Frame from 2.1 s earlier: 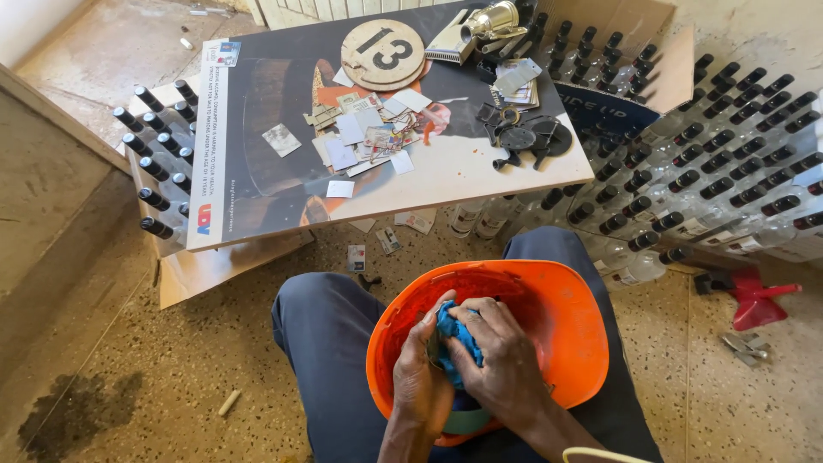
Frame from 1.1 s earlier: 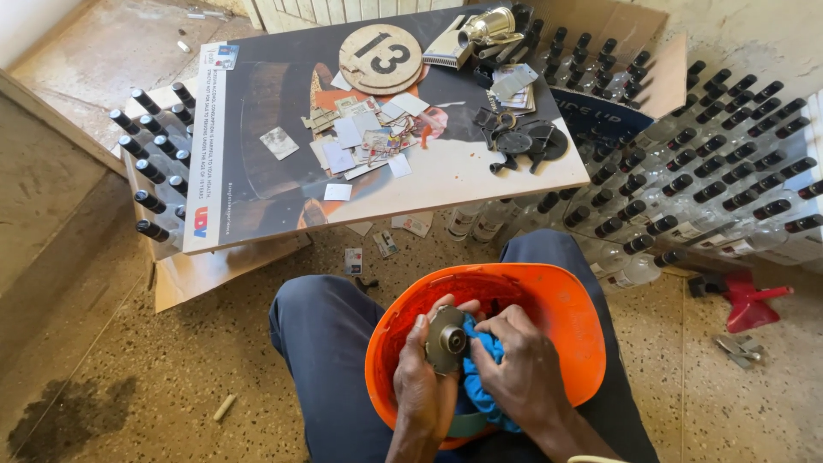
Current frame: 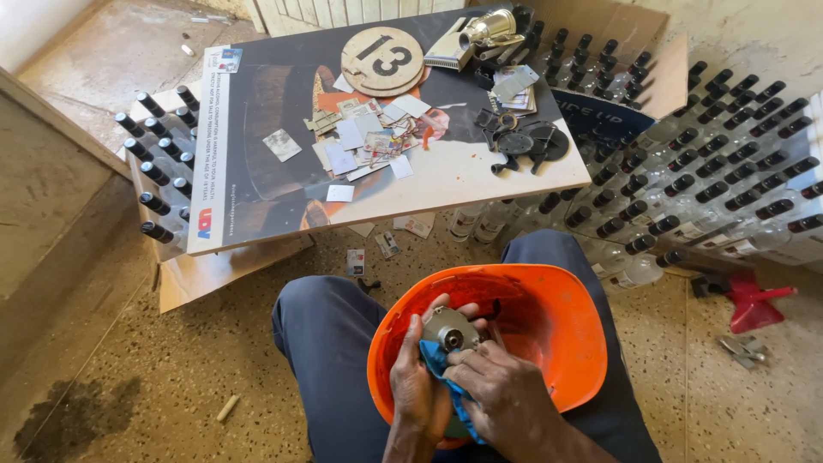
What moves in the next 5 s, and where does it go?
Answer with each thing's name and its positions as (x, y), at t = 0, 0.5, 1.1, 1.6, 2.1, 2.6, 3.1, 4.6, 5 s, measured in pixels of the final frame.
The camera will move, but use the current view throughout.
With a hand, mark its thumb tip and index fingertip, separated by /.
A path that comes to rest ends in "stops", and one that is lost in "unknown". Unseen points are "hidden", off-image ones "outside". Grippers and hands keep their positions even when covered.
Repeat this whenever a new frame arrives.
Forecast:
round grey metal plate with hub: (450, 334) (448, 342) (451, 338) (452, 344) (450, 345) (455, 347) (465, 346) (525, 137) (525, 137)
blue cloth: (446, 376) (514, 357) (453, 381) (497, 369) (468, 385) (521, 395) (509, 384) (558, 246) (559, 252)
round light blue plastic lid: (458, 422) (458, 422) (458, 422) (458, 422) (458, 422) (458, 422) hidden (466, 388) (473, 400)
left hand: (413, 319)/(447, 295) (412, 318)/(446, 296) (415, 317)/(450, 297) (414, 319)/(449, 299) (413, 320)/(449, 301) (400, 321)/(446, 299) (416, 326)/(449, 307) (468, 451)/(455, 419) (460, 443)/(451, 417)
right hand: (461, 395)/(444, 375) (518, 347)/(500, 338) (453, 386)/(439, 358) (497, 357)/(494, 347) (486, 374)/(472, 361) (486, 362)/(510, 381) (494, 354)/(493, 366) (537, 257)/(557, 239) (546, 262)/(561, 248)

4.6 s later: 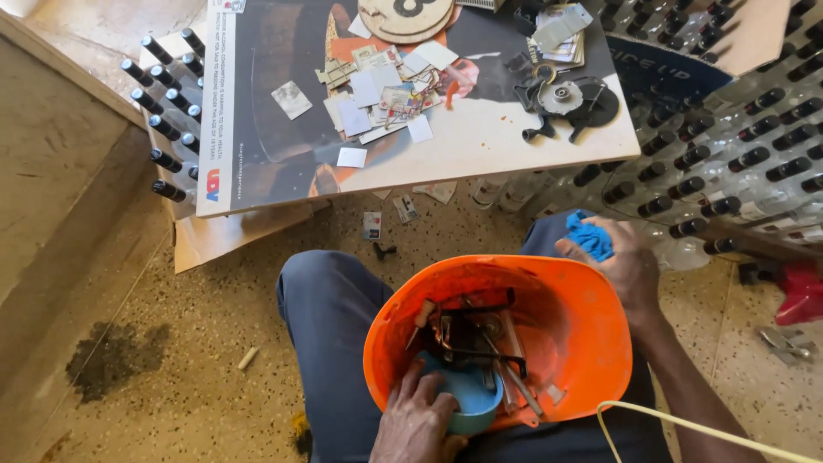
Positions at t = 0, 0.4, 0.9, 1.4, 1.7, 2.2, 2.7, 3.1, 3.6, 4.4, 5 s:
blue cloth: (588, 237) (588, 243) (635, 268) (529, 354) (517, 385) (538, 374) (549, 341) (562, 361) (478, 386) (435, 342) (451, 399)
round light blue plastic lid: (463, 395) (462, 421) (460, 392) (469, 411) (461, 446) (461, 351) (462, 333) (477, 382) (422, 382) (435, 387) (446, 373)
left hand: (463, 446)/(454, 411) (452, 451)/(445, 420) (425, 347)/(445, 331) (449, 354)/(469, 334) (461, 379)/(467, 354) (440, 342)/(451, 304) (429, 326)/(446, 294) (454, 358)/(464, 313) (401, 339)/(439, 314) (403, 323)/(440, 320) (408, 337)/(443, 293)
right hand: (561, 248)/(587, 228) (571, 254)/(591, 238) (632, 251)/(640, 243) (499, 342)/(500, 326) (466, 375)/(488, 364) (512, 347)/(529, 343) (508, 314)/(534, 319) (513, 332)/(530, 330) (461, 340)/(464, 341) (447, 362)/(435, 342) (428, 388)/(441, 404)

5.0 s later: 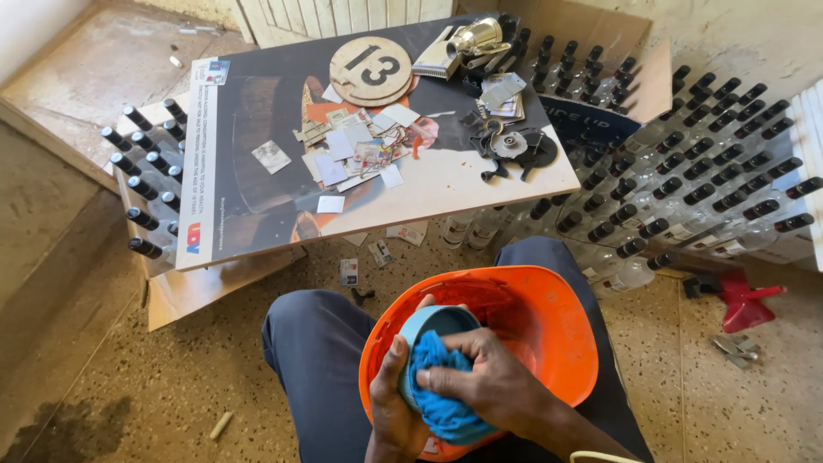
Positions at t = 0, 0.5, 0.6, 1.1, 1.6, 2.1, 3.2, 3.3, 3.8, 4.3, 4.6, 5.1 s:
blue cloth: (445, 386) (474, 384) (510, 359) (524, 346) (548, 200) (469, 180) (547, 249) stops
round light blue plastic lid: (440, 350) (447, 364) (459, 360) (481, 376) (516, 147) (455, 153) (448, 150) stops
small shiny metal fitting: hidden hidden hidden hidden hidden hidden (474, 348) hidden hidden hidden hidden (426, 346)
left hand: (401, 338)/(427, 301) (467, 365)/(451, 301) (489, 376)/(459, 304) (497, 380)/(472, 301) (450, 346)/(431, 317) (441, 370)/(423, 334) (438, 361)/(436, 344) (438, 358)/(441, 342) (432, 373)/(444, 358) (434, 369)/(445, 349) (430, 364)/(426, 351) (434, 358)/(417, 340)
right hand: (423, 379)/(437, 391) (487, 395)/(460, 365) (504, 366)/(498, 356) (525, 360)/(484, 316) (546, 169)/(546, 183) (469, 166)/(462, 170) (539, 247)/(556, 259) (539, 247)/(555, 260) (538, 247)/(555, 260) (538, 249)/(555, 263) stops

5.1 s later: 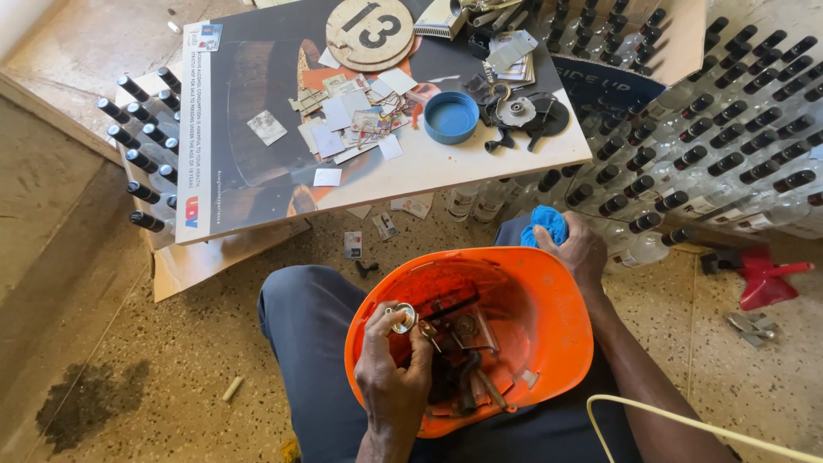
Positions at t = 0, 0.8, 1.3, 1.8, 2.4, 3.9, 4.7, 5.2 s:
blue cloth: (545, 226) (594, 272) (445, 328) (460, 344) (450, 341) (432, 370) (469, 346) (445, 357)
small shiny metal fitting: (409, 322) (429, 326) (424, 321) (432, 325) (431, 328) (415, 317) (419, 321) (424, 322)
left hand: (417, 333)/(400, 316) (415, 319)/(430, 293) (427, 324)/(437, 296) (431, 322)/(446, 304) (426, 322)/(444, 306) (416, 322)/(429, 302) (410, 324)/(427, 299) (422, 328)/(430, 301)
right hand: (540, 229)/(557, 236) (586, 249)/(577, 230) (442, 334)/(438, 311) (462, 351)/(442, 321) (444, 343)/(441, 322) (425, 356)/(419, 335) (462, 313)/(469, 329) (437, 334)/(434, 304)

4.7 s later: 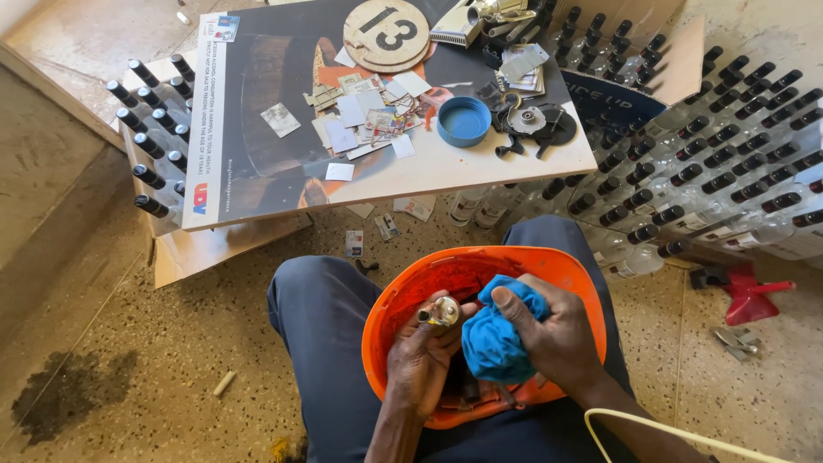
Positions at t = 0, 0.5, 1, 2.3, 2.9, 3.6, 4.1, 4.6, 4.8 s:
blue cloth: (499, 334) (470, 346) (486, 354) (482, 347) (483, 365) (538, 360) (563, 291) (497, 116) (485, 119)
small shiny metal fitting: (440, 313) (446, 313) (461, 304) (468, 306) (461, 302) (478, 317) (500, 257) (488, 91) (479, 92)
left hand: (433, 314)/(447, 292) (445, 318)/(452, 294) (464, 321)/(457, 295) (472, 335)/(465, 298) (461, 332)/(458, 300) (464, 329)/(480, 307) (439, 317)/(446, 306) (461, 334)/(450, 301) (450, 330)/(448, 302)
right hand: (494, 301)/(497, 318) (463, 324)/(460, 295) (471, 322)/(467, 321) (476, 333)/(472, 308) (469, 338)/(460, 313) (504, 312)/(494, 281) (543, 234)/(532, 237) (511, 94)/(522, 100) (497, 97)/(494, 98)

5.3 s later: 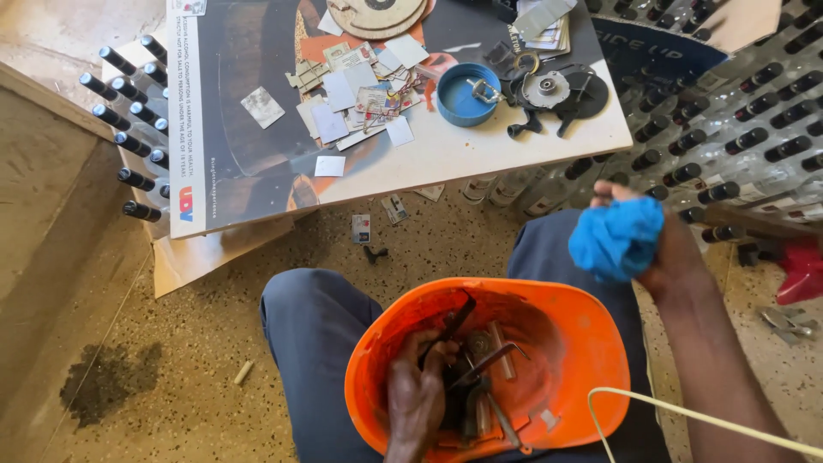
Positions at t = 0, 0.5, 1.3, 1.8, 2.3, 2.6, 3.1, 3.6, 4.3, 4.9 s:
blue cloth: (616, 239) (615, 281) (621, 286) (723, 329) (416, 368) (417, 372) (422, 391) (437, 438) (424, 461) (556, 367)
black U-shaped metal bracket: (463, 345) (443, 336) (461, 356) (443, 351) (430, 360) (434, 361) (446, 366) (448, 352) (455, 360) (447, 377)
left hand: (438, 351)/(441, 334) (410, 362)/(443, 353) (437, 369)/(444, 344) (424, 362)/(443, 342) (409, 365)/(427, 357) (395, 363)/(422, 355) (421, 439)/(426, 343) (406, 406)/(424, 338) (413, 413)/(426, 335) (408, 419)/(428, 341)
right hand: (610, 202)/(596, 183) (624, 245)/(605, 233) (620, 250)/(609, 237) (724, 289)/(733, 259) (419, 395)/(421, 345) (443, 416)/(421, 361) (418, 414)/(433, 366) (440, 412)/(425, 413) (425, 450)/(419, 459) (551, 374)/(538, 359)

